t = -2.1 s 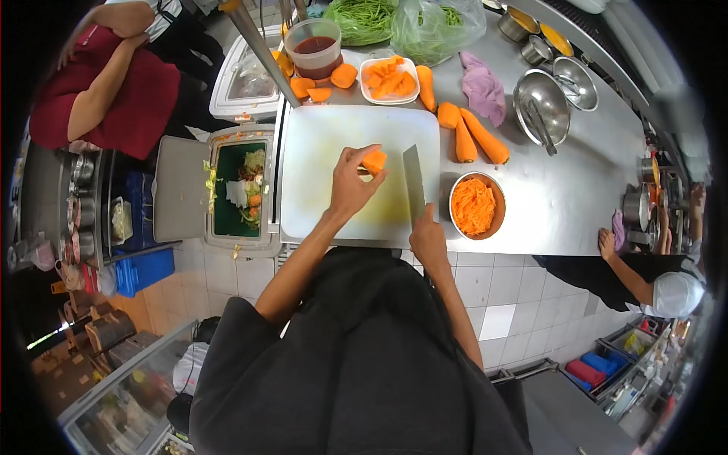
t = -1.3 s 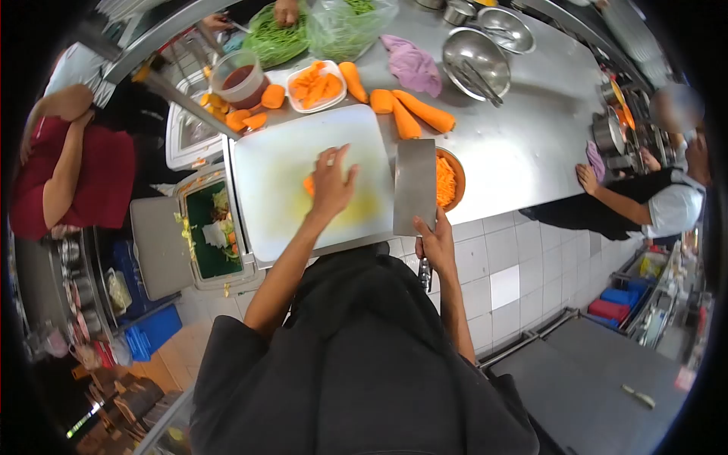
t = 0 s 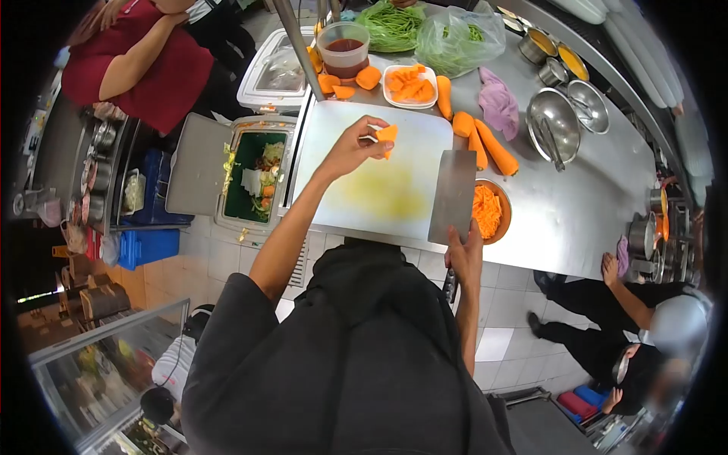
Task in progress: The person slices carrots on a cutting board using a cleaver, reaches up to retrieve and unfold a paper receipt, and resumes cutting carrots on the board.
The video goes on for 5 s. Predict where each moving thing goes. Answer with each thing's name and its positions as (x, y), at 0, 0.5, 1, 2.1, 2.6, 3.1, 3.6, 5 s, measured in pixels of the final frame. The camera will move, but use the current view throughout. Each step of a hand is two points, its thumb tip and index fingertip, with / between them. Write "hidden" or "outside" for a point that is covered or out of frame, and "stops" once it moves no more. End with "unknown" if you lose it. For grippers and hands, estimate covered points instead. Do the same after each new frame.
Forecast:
steel cleaver: (453, 201) (450, 206) (436, 253) (417, 275) (418, 272) (419, 272) (419, 271) (423, 268)
trimmed carrot block: (387, 138) (396, 140) (406, 207) (436, 235) stops
left hand: (391, 142)/(387, 126) (399, 149)/(398, 125) (403, 213)/(408, 198) (441, 233)/(426, 219) (441, 240)/(422, 223) stops
right hand: (451, 224)/(457, 216) (450, 228)/(456, 220) (436, 272)/(438, 265) (407, 286)/(408, 278) (410, 285)/(415, 274) stops

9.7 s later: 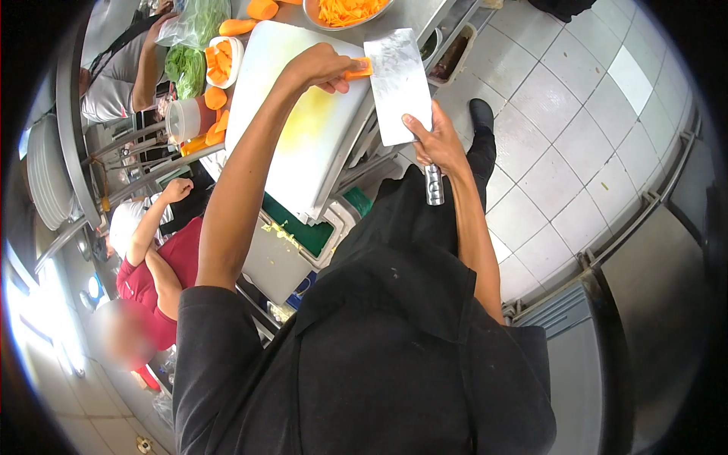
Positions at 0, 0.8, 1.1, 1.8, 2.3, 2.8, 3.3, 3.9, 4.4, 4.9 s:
steel cleaver: (400, 91) (400, 91) (399, 88) (394, 87) (413, 92) (367, 64) (386, 50) (425, 60) (395, 70) (367, 98)
trimmed carrot block: (358, 69) (357, 71) (358, 70) (358, 71) (342, 73) (325, 79) (307, 87) (306, 72) (310, 86) (320, 94)
thin carrot sliver: hidden (371, 70) (371, 70) (368, 67) (386, 69) (340, 42) (289, 94) (285, 93) stops
left hand: (369, 61)/(340, 74) (367, 61)/(342, 75) (369, 62)/(341, 75) (369, 61)/(344, 76) (355, 71)/(327, 82) (342, 38)/(349, 47) (284, 91)/(280, 92) (321, 67)/(324, 56) (333, 88)/(322, 67) (330, 78)/(325, 88)
right hand: (405, 115)/(406, 97) (404, 116)/(409, 98) (404, 113)/(408, 98) (396, 109)/(400, 94) (415, 117)/(417, 102) (372, 92)/(378, 80) (397, 86)/(405, 69) (430, 93)/(441, 82) (408, 107)/(416, 90) (383, 124)/(392, 103)

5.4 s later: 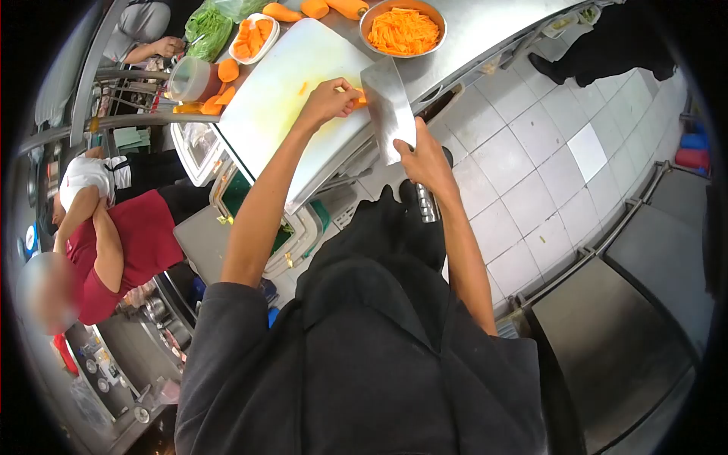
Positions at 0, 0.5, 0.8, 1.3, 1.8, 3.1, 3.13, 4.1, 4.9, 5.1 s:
steel cleaver: (390, 115) (391, 114) (391, 112) (388, 112) (386, 113) (369, 107) (369, 107) (367, 106) stops
trimmed carrot block: (358, 98) (360, 99) (360, 98) (359, 98) (360, 99) (375, 96) stops
right hand: (399, 137)/(407, 126) (399, 136)/(407, 124) (401, 135)/(408, 123) (398, 138)/(410, 126) (395, 140)/(407, 123) (374, 168)/(388, 134) (374, 168)/(388, 134) (374, 165)/(385, 140) (379, 156)/(385, 143) (383, 155)/(388, 140)

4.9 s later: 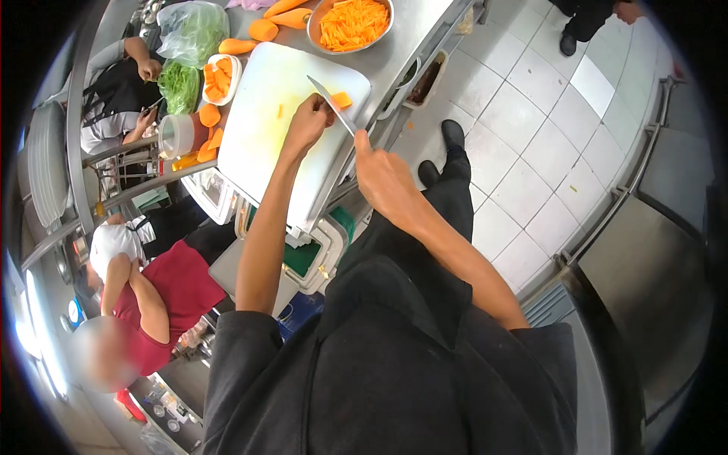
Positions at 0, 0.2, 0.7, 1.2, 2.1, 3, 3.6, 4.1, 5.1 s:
steel cleaver: (337, 110) (336, 108) (338, 113) (382, 126) (375, 114) (388, 103) (408, 107) (373, 124) (419, 113)
trimmed carrot block: (340, 101) (340, 101) (339, 101) (335, 103) (335, 104) (336, 104) (300, 90) (273, 99) (307, 126)
left hand: (328, 98)/(334, 104) (328, 99)/(332, 105) (329, 99)/(330, 108) (329, 98)/(329, 108) (330, 99)/(330, 107) (338, 94)/(324, 85) (296, 90)/(282, 70) (264, 105)/(251, 87) (271, 91)/(270, 93)
right hand: (364, 160)/(367, 144) (367, 157)/(368, 140) (367, 167)/(368, 145) (398, 150)/(398, 130) (396, 137)/(397, 120) (403, 129)/(405, 109) (423, 129)/(424, 105) (393, 149)/(392, 130) (434, 140)/(435, 125)

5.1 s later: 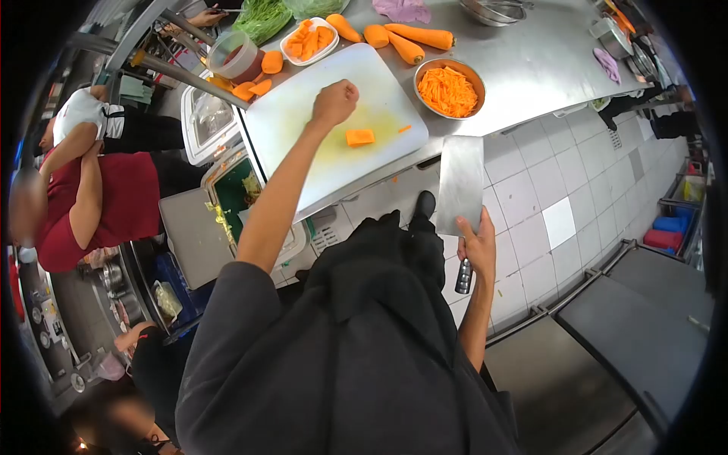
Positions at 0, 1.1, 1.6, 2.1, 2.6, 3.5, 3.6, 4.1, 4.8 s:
steel cleaver: (461, 190) (435, 189) (436, 175) (431, 164) (407, 152) stops
trimmed carrot block: (359, 138) (361, 138) (364, 118) (365, 134) stops
thin carrot sliver: (340, 108) (340, 108) (340, 108) (340, 108) (340, 108) (330, 119) (323, 127) (316, 136) (315, 135)
thin carrot sliver: (404, 129) (404, 129) (404, 129) (404, 129) (404, 129) (330, 117) (321, 126) (310, 138) (309, 138)
left hand: (356, 91)/(351, 91) (349, 129)/(343, 119) (361, 123)/(363, 109) (361, 140)/(363, 121) (358, 125)/(349, 129) (327, 117)/(324, 117) (319, 127)/(317, 126) (309, 137)/(308, 134) (311, 136)/(308, 133)
right hand: (461, 214)/(465, 204) (436, 211)/(441, 201) (437, 197)/(440, 186) (436, 188)/(437, 173) (412, 168)/(413, 157) (411, 175)/(414, 166) stops

